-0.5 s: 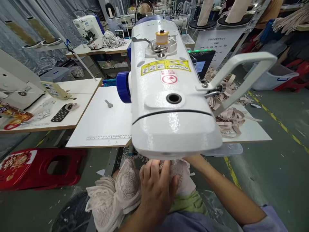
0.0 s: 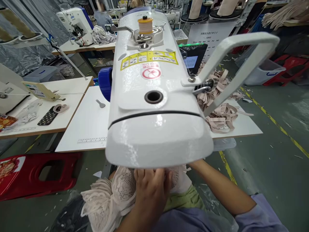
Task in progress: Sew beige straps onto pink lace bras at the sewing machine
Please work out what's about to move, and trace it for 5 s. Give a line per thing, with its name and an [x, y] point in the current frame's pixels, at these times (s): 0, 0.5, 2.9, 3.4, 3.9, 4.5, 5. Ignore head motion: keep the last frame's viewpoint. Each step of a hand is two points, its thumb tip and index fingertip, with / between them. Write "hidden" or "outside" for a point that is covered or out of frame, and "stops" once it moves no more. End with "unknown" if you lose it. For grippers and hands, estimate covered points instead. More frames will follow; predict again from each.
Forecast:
pink lace bra: [175, 179] [170, 177] [173, 179] [169, 184] [168, 170] [174, 174] [160, 177]
left hand: [166, 170]/[164, 155] [149, 169]/[144, 156] unknown

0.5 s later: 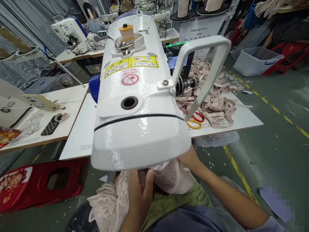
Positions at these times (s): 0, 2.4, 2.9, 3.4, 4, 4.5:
pink lace bra: [170, 177] [175, 178] [171, 183] [169, 170] [175, 173] [161, 177]
right hand: [170, 144]/[169, 142] [187, 174]/[185, 176] [168, 183]/[168, 187] [161, 180]/[161, 181] [173, 192]/[170, 187] [170, 186]/[166, 188]

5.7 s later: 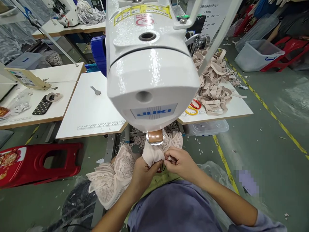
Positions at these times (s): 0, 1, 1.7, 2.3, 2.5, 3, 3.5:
pink lace bra: [159, 151] [160, 149] [163, 147] [158, 150] [158, 160] [149, 142] [147, 143]
left hand: [161, 160]/[162, 163] [163, 159]/[162, 163] [168, 157]/[163, 161] [158, 158]/[158, 153] [122, 169]/[140, 144] [151, 154]/[156, 142] [153, 152]/[157, 137]
right hand: [167, 162]/[167, 163] [171, 157]/[171, 157] [168, 157]/[169, 159] [168, 157]/[166, 157] [166, 154]/[161, 153] [161, 137]/[167, 139] [162, 133]/[159, 135]

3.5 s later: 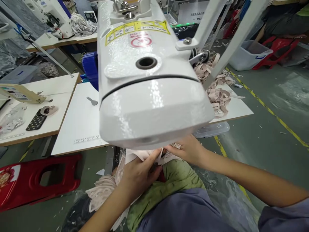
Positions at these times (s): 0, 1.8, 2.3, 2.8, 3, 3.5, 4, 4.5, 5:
pink lace bra: [150, 156] hidden hidden [163, 160] [154, 159] [169, 165] [172, 163] [164, 166] [164, 162]
left hand: [157, 164]/[159, 148] [160, 160]/[156, 144] [160, 160]/[160, 143] [161, 161]/[158, 142] [160, 162]/[150, 145] [186, 193]/[172, 171] [173, 174]/[170, 184] [164, 169]/[164, 180] [163, 166]/[163, 178]

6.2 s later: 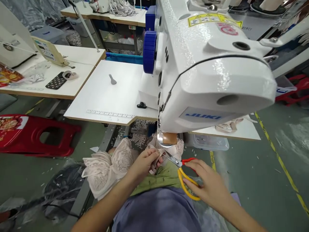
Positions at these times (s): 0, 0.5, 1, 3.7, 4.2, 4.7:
pink lace bra: [165, 153] [162, 154] [160, 154] [158, 145] [158, 146] [161, 146]
red and yellow scissors: [183, 171] [186, 173] [172, 167] hidden hidden [218, 110]
left hand: [163, 152]/[161, 161] [157, 156]/[154, 163] [159, 151]/[155, 161] [164, 156]/[165, 137] [164, 156]/[165, 139] [161, 157]/[155, 135]
right hand: [185, 176]/[181, 167] [187, 179]/[183, 168] [175, 173]/[170, 162] unknown

